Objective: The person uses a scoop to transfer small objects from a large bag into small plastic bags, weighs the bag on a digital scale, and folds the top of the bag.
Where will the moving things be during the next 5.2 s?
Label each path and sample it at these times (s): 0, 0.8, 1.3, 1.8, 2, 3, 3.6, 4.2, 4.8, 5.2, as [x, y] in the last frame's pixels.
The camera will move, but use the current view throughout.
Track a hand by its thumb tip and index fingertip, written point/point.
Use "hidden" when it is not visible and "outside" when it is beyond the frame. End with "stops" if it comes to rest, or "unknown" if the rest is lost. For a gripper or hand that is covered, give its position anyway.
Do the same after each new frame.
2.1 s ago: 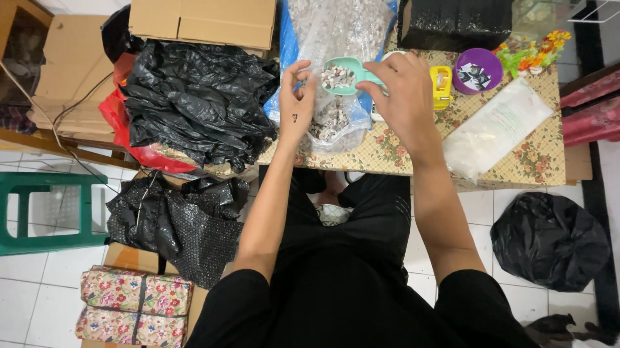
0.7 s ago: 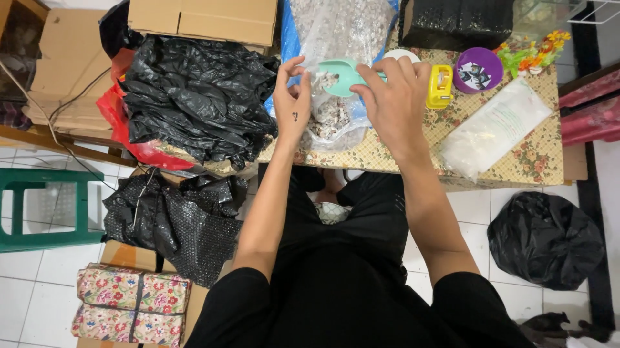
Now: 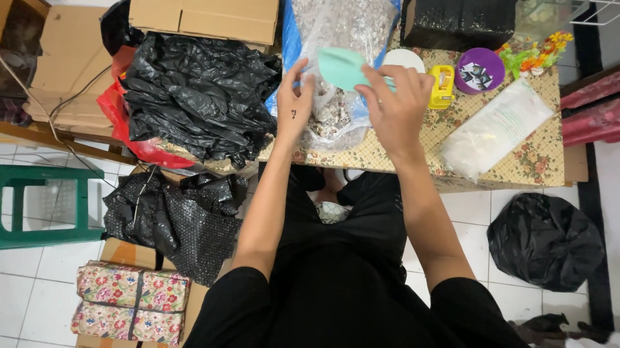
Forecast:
mint green plastic scoop: [349, 71] [328, 98] [326, 98] [326, 98] [326, 98] [326, 98] [326, 98] [330, 100] [536, 29] [542, 31]
small clear plastic bag of pebbles: [319, 95] [298, 88] [369, 102] [419, 99] [431, 83] [422, 54] [422, 54] [422, 54] [431, 57] [442, 56]
left hand: [309, 75]/[308, 58] [273, 63]/[286, 65] [370, 75]/[377, 65] [418, 75]/[409, 80] [430, 63]/[426, 66] [376, 75]/[384, 71] [370, 70]/[378, 68] [384, 84]/[393, 85] [423, 71]/[419, 53] [460, 14]/[449, 29]
right hand: [354, 81]/[362, 69] [335, 108]/[335, 97] [371, 103]/[370, 91] [444, 85]/[446, 81] [421, 110]/[448, 69] [422, 84]/[429, 81] [381, 106]/[381, 106] [354, 116]/[360, 98] [569, 60]/[540, 55] [550, 38]/[538, 33]

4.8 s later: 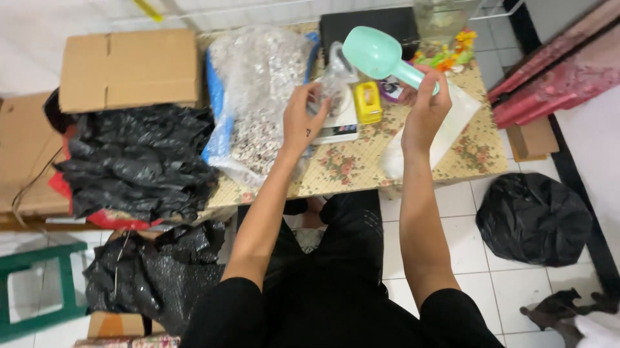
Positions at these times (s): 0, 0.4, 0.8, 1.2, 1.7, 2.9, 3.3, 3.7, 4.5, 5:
mint green plastic scoop: [383, 58] [394, 56] [368, 58] [345, 66] [345, 68] [354, 89] [350, 92] [349, 89] [405, 90] [267, 133]
small clear plastic bag of pebbles: [332, 85] [343, 83] [335, 89] [330, 96] [334, 96] [328, 93] [326, 92] [327, 91] [324, 95] [324, 95]
left hand: [328, 100]/[319, 84] [341, 46]/[341, 58] [336, 56]/[341, 59] [334, 59]/[336, 61] [333, 72]/[337, 77] [324, 108]/[328, 86] [325, 103]/[324, 89] [323, 102]/[323, 93] [295, 101]/[297, 94] [191, 100]/[207, 98]
right hand: [436, 73]/[417, 70] [419, 54]/[410, 51] [386, 37]/[386, 59] [357, 35]/[364, 56] [359, 40]/[362, 54] [391, 79]/[381, 90] [387, 81]/[376, 92] [389, 81]/[378, 98] [454, 90]/[440, 104] [287, 131]/[284, 126]

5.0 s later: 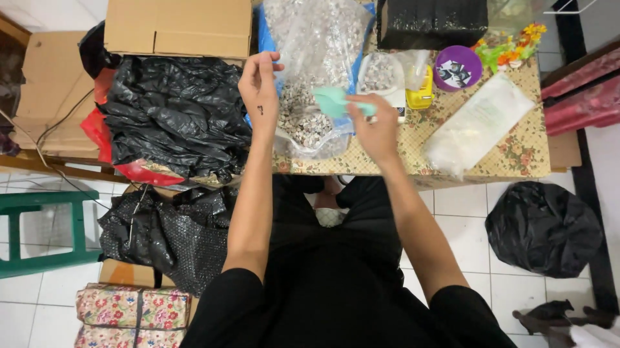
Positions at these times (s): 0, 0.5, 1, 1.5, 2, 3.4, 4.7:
mint green plastic scoop: [338, 102] [446, 82] [446, 82] [425, 75] [415, 81] [365, 103] [435, 89]
left hand: [264, 57]/[277, 58] [295, 60]/[307, 62] [401, 79]/[397, 67] [408, 66]/[407, 54] [380, 83]/[384, 76] [293, 72]/[299, 63] [415, 88]/[401, 69]
right hand: [349, 105]/[346, 99] [487, 92]/[472, 91] [484, 79]/[465, 94] [439, 81]/[440, 72] [442, 84]/[435, 81] [391, 104]/[387, 100] [469, 94]/[453, 94]

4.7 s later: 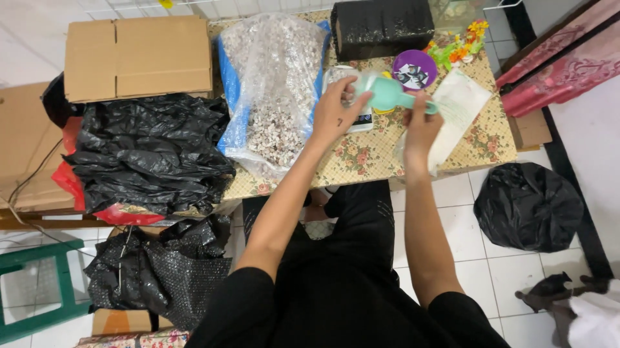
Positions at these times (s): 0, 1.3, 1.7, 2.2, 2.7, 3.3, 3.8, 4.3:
mint green plastic scoop: [390, 95] [369, 96] [385, 89] [431, 88] [319, 122] [393, 95] [380, 92] [382, 95]
left hand: [371, 96]/[356, 80] [336, 97]/[336, 90] [337, 97]/[335, 93] [312, 96]/[318, 89] [252, 104]/[258, 97] [264, 110]/[271, 105] [334, 104]/[337, 90] [334, 104]/[332, 96]
right hand: [422, 94]/[408, 97] [395, 101]/[386, 99] [418, 94]/[405, 105] [477, 95]/[457, 107] [340, 122]/[337, 114] [431, 108]/[416, 101] [406, 98]/[398, 93] [408, 100]/[399, 95]

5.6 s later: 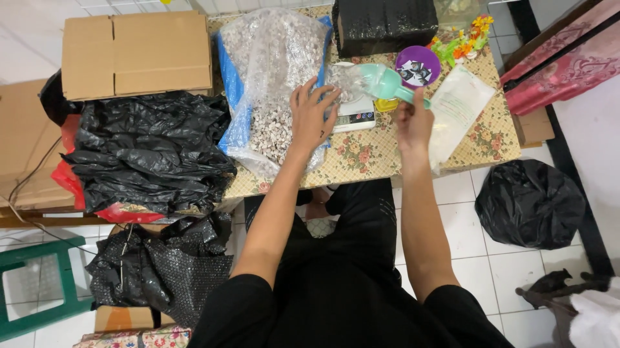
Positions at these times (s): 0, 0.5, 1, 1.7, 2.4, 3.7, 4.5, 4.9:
mint green plastic scoop: [387, 83] [431, 85] [305, 122] [415, 90] [383, 88] [374, 92] [379, 88] [417, 94]
left hand: [336, 103]/[341, 92] [305, 88]/[313, 76] [239, 89]/[244, 79] [337, 93]/[344, 85] [343, 102]/[342, 90] [342, 104]/[348, 99] [341, 102]/[347, 90] [319, 88]/[327, 80]
right hand: [421, 89]/[407, 100] [477, 90]/[454, 106] [321, 133]/[315, 121] [453, 96]/[435, 98] [408, 91]/[400, 89] [405, 95]/[394, 93] [412, 97]/[399, 96] [458, 104]/[439, 112]

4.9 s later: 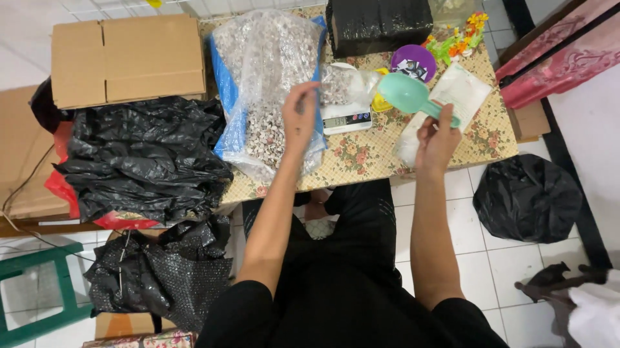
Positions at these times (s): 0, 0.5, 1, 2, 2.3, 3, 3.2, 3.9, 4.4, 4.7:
mint green plastic scoop: [411, 96] [298, 125] [372, 97] [294, 121] [287, 116] [282, 123] [290, 119] stops
left hand: [313, 92]/[320, 84] [230, 101]/[241, 94] [256, 111]/[261, 104] [253, 95]/[253, 95] [242, 95]/[248, 114] [239, 104]/[252, 106] stops
right hand: [453, 105]/[433, 113] [315, 139]/[311, 127] [408, 102]/[395, 96] [313, 116]/[306, 112] [301, 116]/[296, 110] [299, 124]/[292, 120] [314, 119]/[306, 115] [307, 119]/[301, 114] [311, 114]/[304, 111] [317, 110]/[307, 108]

